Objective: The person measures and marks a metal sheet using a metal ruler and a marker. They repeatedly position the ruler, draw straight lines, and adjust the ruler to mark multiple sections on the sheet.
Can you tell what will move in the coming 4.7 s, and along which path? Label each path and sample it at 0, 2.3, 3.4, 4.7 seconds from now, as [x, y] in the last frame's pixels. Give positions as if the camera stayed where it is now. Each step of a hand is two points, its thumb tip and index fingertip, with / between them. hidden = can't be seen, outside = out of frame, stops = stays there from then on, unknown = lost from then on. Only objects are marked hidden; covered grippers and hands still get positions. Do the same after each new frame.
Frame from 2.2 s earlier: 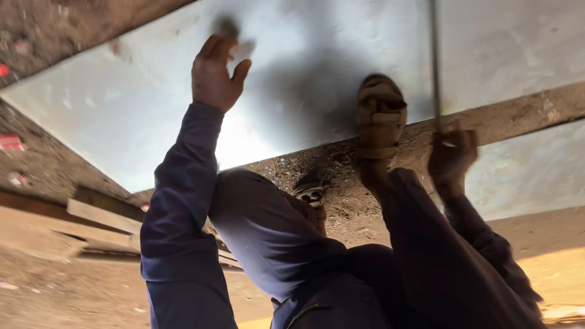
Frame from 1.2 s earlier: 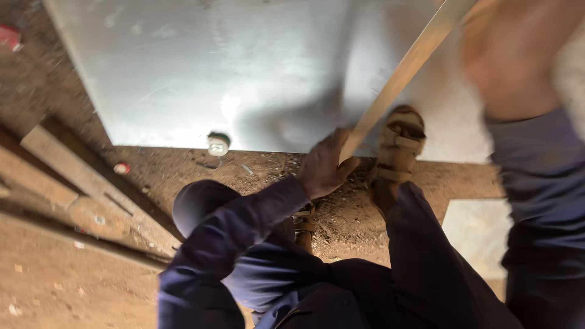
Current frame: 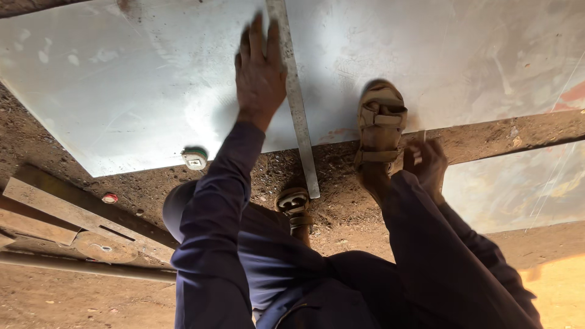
long steel ruler: [282, 37] [284, 66] [270, 83] [270, 83]
white chalk marker: hidden [302, 172] [374, 172] [360, 92]
left hand: [281, 65]/[268, 20] [279, 64]/[267, 28] [237, 96]/[222, 34] [222, 129]/[221, 126]
right hand: [405, 151]/[404, 143] [303, 183]/[299, 170] [373, 192]/[371, 187] [362, 119]/[360, 112]

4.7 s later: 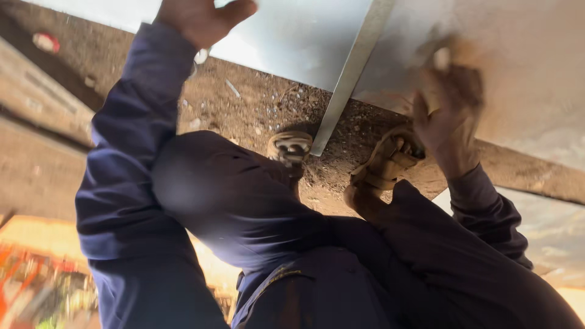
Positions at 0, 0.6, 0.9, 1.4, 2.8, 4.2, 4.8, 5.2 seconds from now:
long steel ruler: [373, 27] [373, 27] [373, 27] [373, 27] outside outside outside outside
white chalk marker: [441, 59] [460, 30] [471, 34] [463, 36] [316, 95] [313, 101] [310, 114] [310, 113]
left hand: [242, 14]/[241, 8] [239, 184]/[244, 180] [241, 198]/[247, 194] [192, 101]/[191, 98] outside outside outside outside
right hand: [420, 94]/[425, 84] [428, 51]/[436, 35] [439, 58]/[446, 46] [434, 57]/[437, 47] [322, 124]/[315, 97] [318, 124]/[312, 99] [313, 132]/[310, 114] [313, 129]/[309, 113]

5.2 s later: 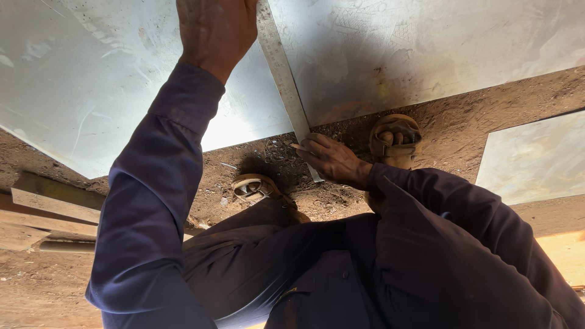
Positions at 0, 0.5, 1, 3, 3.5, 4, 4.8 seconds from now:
long steel ruler: [272, 46] [272, 50] [271, 45] [269, 14] [273, 26] [283, 57] [277, 9]

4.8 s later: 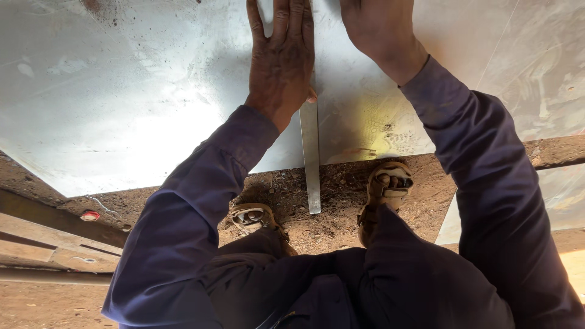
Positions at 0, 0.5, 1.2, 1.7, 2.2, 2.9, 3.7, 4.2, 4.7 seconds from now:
long steel ruler: [307, 64] [307, 67] [308, 73] [309, 82] [312, 102] [306, 89] [283, 1] outside outside
white chalk marker: hidden hidden hidden [331, 90] [325, 150] [314, 170] [315, 150] [309, 151] [328, 137]
left hand: [314, 101]/outside [314, 105]/outside [315, 104]/[302, 3] [306, 96]/[288, 30] [309, 118]/[302, 64] [310, 86]/[306, 12] [315, 51]/outside [292, 58]/[258, 28] [329, 80]/[328, 58]

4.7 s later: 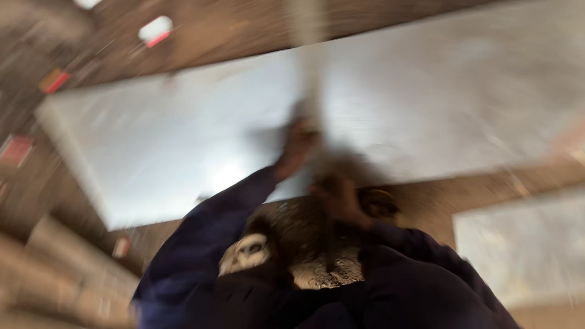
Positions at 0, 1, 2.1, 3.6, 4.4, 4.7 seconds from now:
long steel ruler: [310, 82] [370, 127] [380, 75] [382, 93] [265, 107] [246, 80]
white chalk marker: [316, 173] [347, 137] [344, 153] [345, 156] hidden hidden
green and white tape measure: [203, 198] [203, 213] [119, 208] hidden [250, 195] [292, 160]
large rectangular metal sheet: [352, 110] [352, 110] [294, 117] [428, 116] [443, 137] [443, 137]
left hand: [316, 133]/[313, 119] [228, 216]/[231, 194] [137, 186]/[103, 196] [262, 210]/[260, 193] [261, 183]/[259, 174] [292, 137]/[294, 138]
right hand: [310, 187]/[315, 184] [348, 147]/[349, 146] [343, 162]/[346, 158] [344, 166]/[345, 167] [294, 199]/[299, 197] [285, 182]/[290, 172]

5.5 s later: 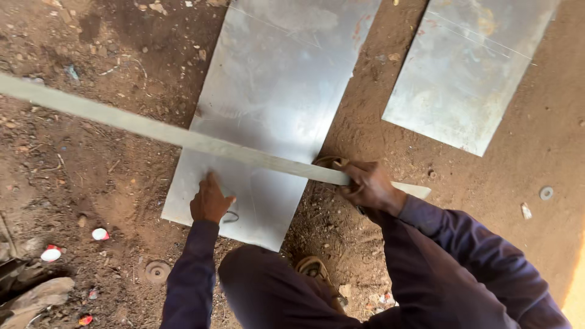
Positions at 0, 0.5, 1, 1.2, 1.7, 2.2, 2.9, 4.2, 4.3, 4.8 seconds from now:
long steel ruler: [183, 138] [219, 137] [233, 153] [253, 161] [267, 157] stops
white chalk marker: hidden hidden hidden [354, 175] [361, 169] [377, 175] [379, 179] [374, 184] stops
left hand: [234, 197]/[212, 170] [236, 197]/[210, 170] [236, 203]/[207, 173] [235, 205]/[204, 174] [227, 199]/[200, 180] [226, 144]/[197, 131] [228, 141]/[198, 127] [239, 152]/[188, 131] stops
right hand: [345, 178]/[341, 171] [377, 215]/[381, 198] [353, 205]/[353, 192] [351, 190]/[351, 179] [357, 188]/[358, 170] [369, 188]/[371, 180] [371, 194]/[372, 185] stops

